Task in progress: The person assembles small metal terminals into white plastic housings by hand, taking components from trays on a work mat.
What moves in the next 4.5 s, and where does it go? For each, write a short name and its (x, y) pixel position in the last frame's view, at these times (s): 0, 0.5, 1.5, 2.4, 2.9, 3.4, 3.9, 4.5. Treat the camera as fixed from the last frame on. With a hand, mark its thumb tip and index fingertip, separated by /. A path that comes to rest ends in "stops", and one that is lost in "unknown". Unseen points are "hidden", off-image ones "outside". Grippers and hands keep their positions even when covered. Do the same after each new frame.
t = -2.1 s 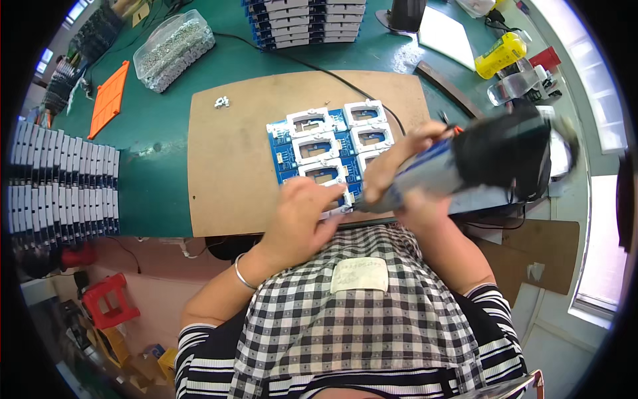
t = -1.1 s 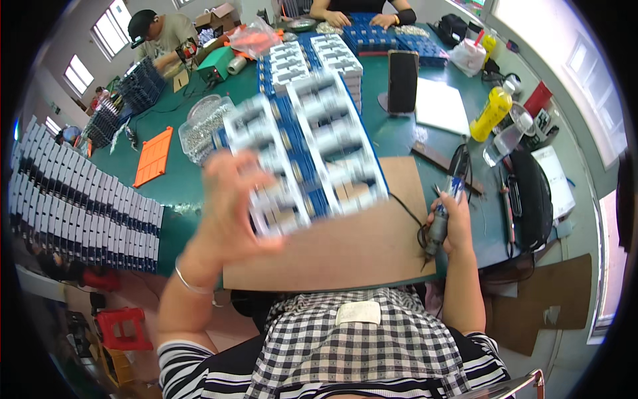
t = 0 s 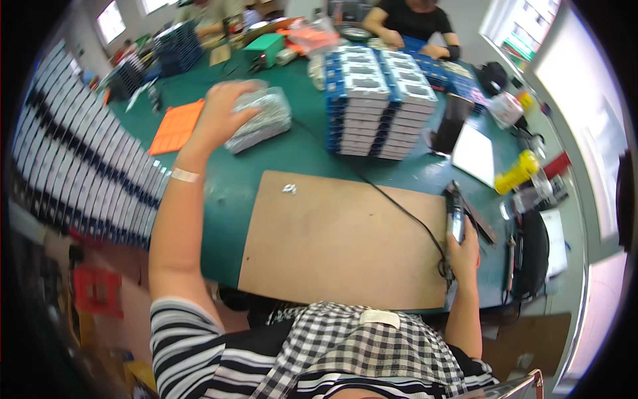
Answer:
clear tray of metal terminals: (259, 113) (259, 113) (248, 117) (266, 161) (349, 193) (359, 185) (357, 190) (354, 199)
clear tray of white plastic housings: (261, 132) (261, 132) (261, 132) (261, 132) (261, 132) (249, 120) (269, 143) (272, 166)
left hand: (255, 113)/(253, 89) (208, 192)/(206, 172) (219, 119)/(209, 116) (224, 165)/(231, 152) (313, 184)/(316, 172) (247, 141)/(246, 134) (266, 169)/(265, 167) (267, 198)/(267, 185)
right hand: (451, 236)/(467, 217) (453, 195)/(465, 192) (453, 114)/(485, 120) (280, 229)/(263, 213) (359, 225)/(356, 213) (374, 213)/(371, 210) (372, 218)/(368, 215) (356, 204)/(352, 192)

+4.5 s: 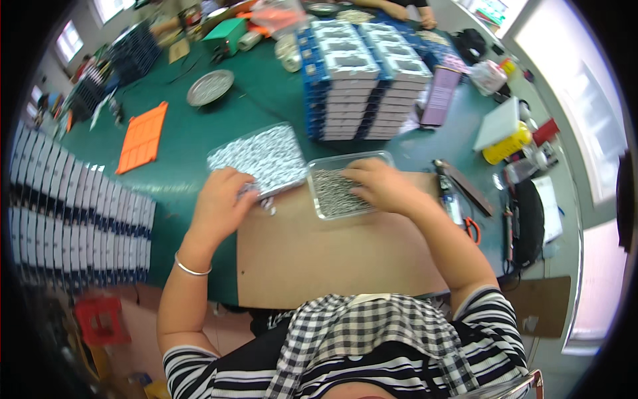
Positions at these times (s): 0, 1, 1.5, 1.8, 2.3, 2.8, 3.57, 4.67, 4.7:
small white plastic housing: hidden (283, 226) (311, 249) (310, 254) (321, 264) (293, 222) hidden hidden hidden
left hand: (257, 197)/(255, 183) (282, 227)/(282, 217) (306, 249)/(309, 244) (302, 251)/(305, 247) (317, 263)/(318, 260) (278, 220)/(274, 203) (252, 172)/(251, 165) (298, 231)/(303, 226) (301, 238)/(307, 233)
right hand: (354, 191)/(348, 178) (350, 181)/(349, 174) (322, 251)/(322, 247) (319, 257)/(316, 254) (320, 263)/(323, 259) (351, 182)/(346, 171) (345, 188)/(347, 184) (328, 236)/(327, 232) (323, 239)/(322, 235)

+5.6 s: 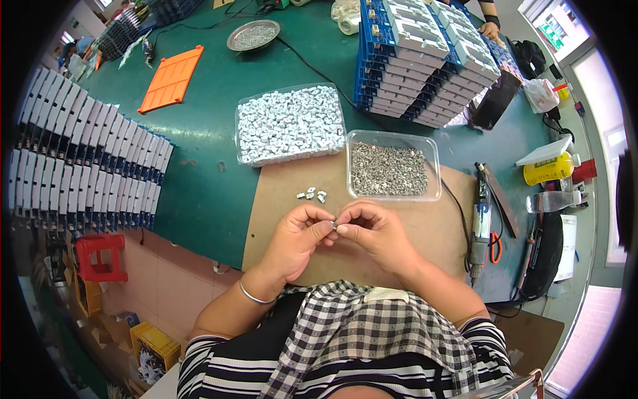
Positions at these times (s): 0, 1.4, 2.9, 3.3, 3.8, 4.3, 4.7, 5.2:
clear tray of metal terminals: (393, 167) (392, 165) (398, 201) stops
clear tray of white plastic housings: (290, 124) (292, 126) (298, 177) stops
small white plastic housing: hidden hidden hidden (347, 253) (349, 263) (348, 268) (343, 265) (334, 236)
left hand: (327, 222)/(329, 217) (295, 163)/(293, 162) (293, 177)/(301, 169) (340, 251)/(348, 244) (344, 263)/(349, 258) (341, 268)/(348, 264) (337, 266)/(344, 260) (309, 185)/(313, 172)
right hand: (340, 228)/(339, 225) (384, 194)/(380, 192) (392, 224)/(393, 216) (360, 258)/(359, 253) (354, 266)/(355, 260) (351, 270)/(354, 261) (353, 267)/(356, 259) (382, 216)/(383, 208)

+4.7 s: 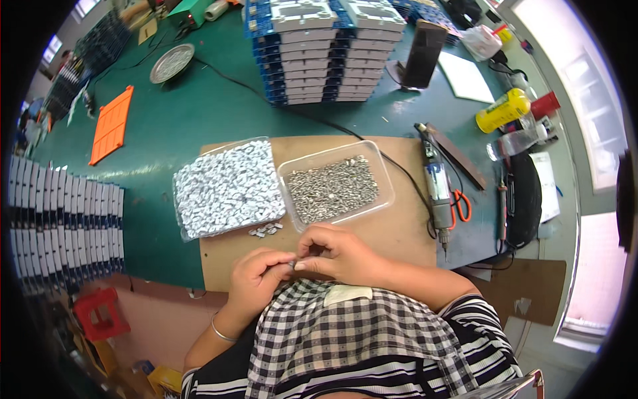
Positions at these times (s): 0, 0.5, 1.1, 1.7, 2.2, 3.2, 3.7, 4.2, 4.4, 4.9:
small white plastic housing: (293, 263) (275, 237) stops
small white plastic housing: hidden hidden (269, 217) (295, 249) (303, 259) hidden hidden hidden hidden hidden
left hand: (288, 265)/(293, 258) (241, 193)/(241, 179) (262, 221)/(261, 214) (290, 253)/(294, 242) (298, 260)/(300, 250) (273, 224)/(276, 212) (249, 184)/(245, 180) (234, 173)/(240, 167) (237, 170)/(238, 160) (305, 218)/(303, 211)
right hand: (303, 262)/(304, 254) (323, 204)/(323, 196) (335, 211)/(333, 203) unknown

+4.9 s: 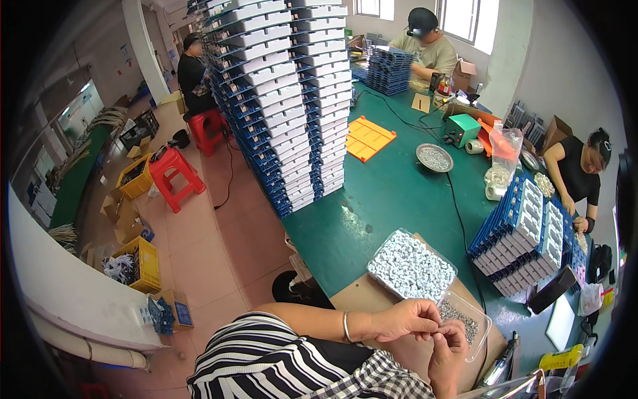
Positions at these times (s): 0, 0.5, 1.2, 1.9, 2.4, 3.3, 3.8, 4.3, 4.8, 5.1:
small white plastic housing: (439, 327) (436, 334) (406, 350) (401, 334) stops
small white plastic housing: hidden hidden hidden hidden (410, 330) (415, 338) (407, 352) (411, 342) (414, 334) (413, 334)
left hand: (436, 326)/(437, 323) (432, 332)/(434, 330) (405, 347)/(408, 346) (419, 284)/(423, 280) (406, 330)/(412, 327) (409, 335)/(413, 332) (404, 350)/(405, 350) (399, 337)/(409, 333) stops
right hand: (436, 334)/(439, 334) (434, 340)/(437, 340) (407, 353)/(411, 351) (444, 326)/(447, 324) (453, 325)/(454, 323) (417, 345)/(420, 343) (405, 354)/(413, 346) (493, 302)/(493, 285) (491, 301)/(490, 277) (489, 295)/(496, 267)

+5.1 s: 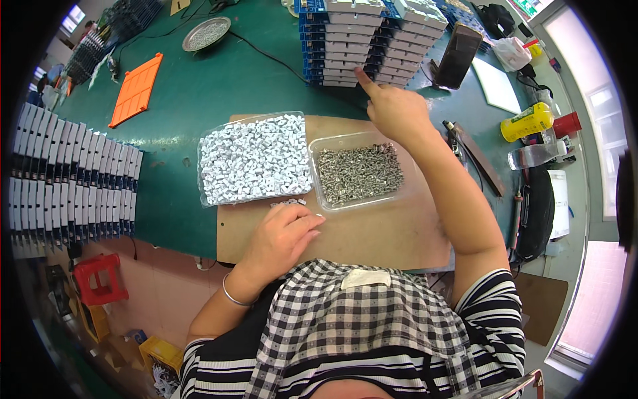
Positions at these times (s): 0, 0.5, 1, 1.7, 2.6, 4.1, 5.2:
small white plastic housing: hidden hidden hidden hidden (272, 143) (325, 251) hidden
left hand: (313, 234)/(320, 220) (315, 235)/(320, 222) (314, 232)/(320, 220) (264, 166)/(265, 148) (262, 153)/(265, 145) (318, 251)/(322, 244) (293, 180)/(293, 171)
right hand: (377, 103)/(360, 70) (373, 107)/(357, 70) (374, 93)/(356, 48) (368, 137)/(367, 123) (376, 174)/(372, 166) (329, 258)/(332, 245) (354, 190)/(352, 176)

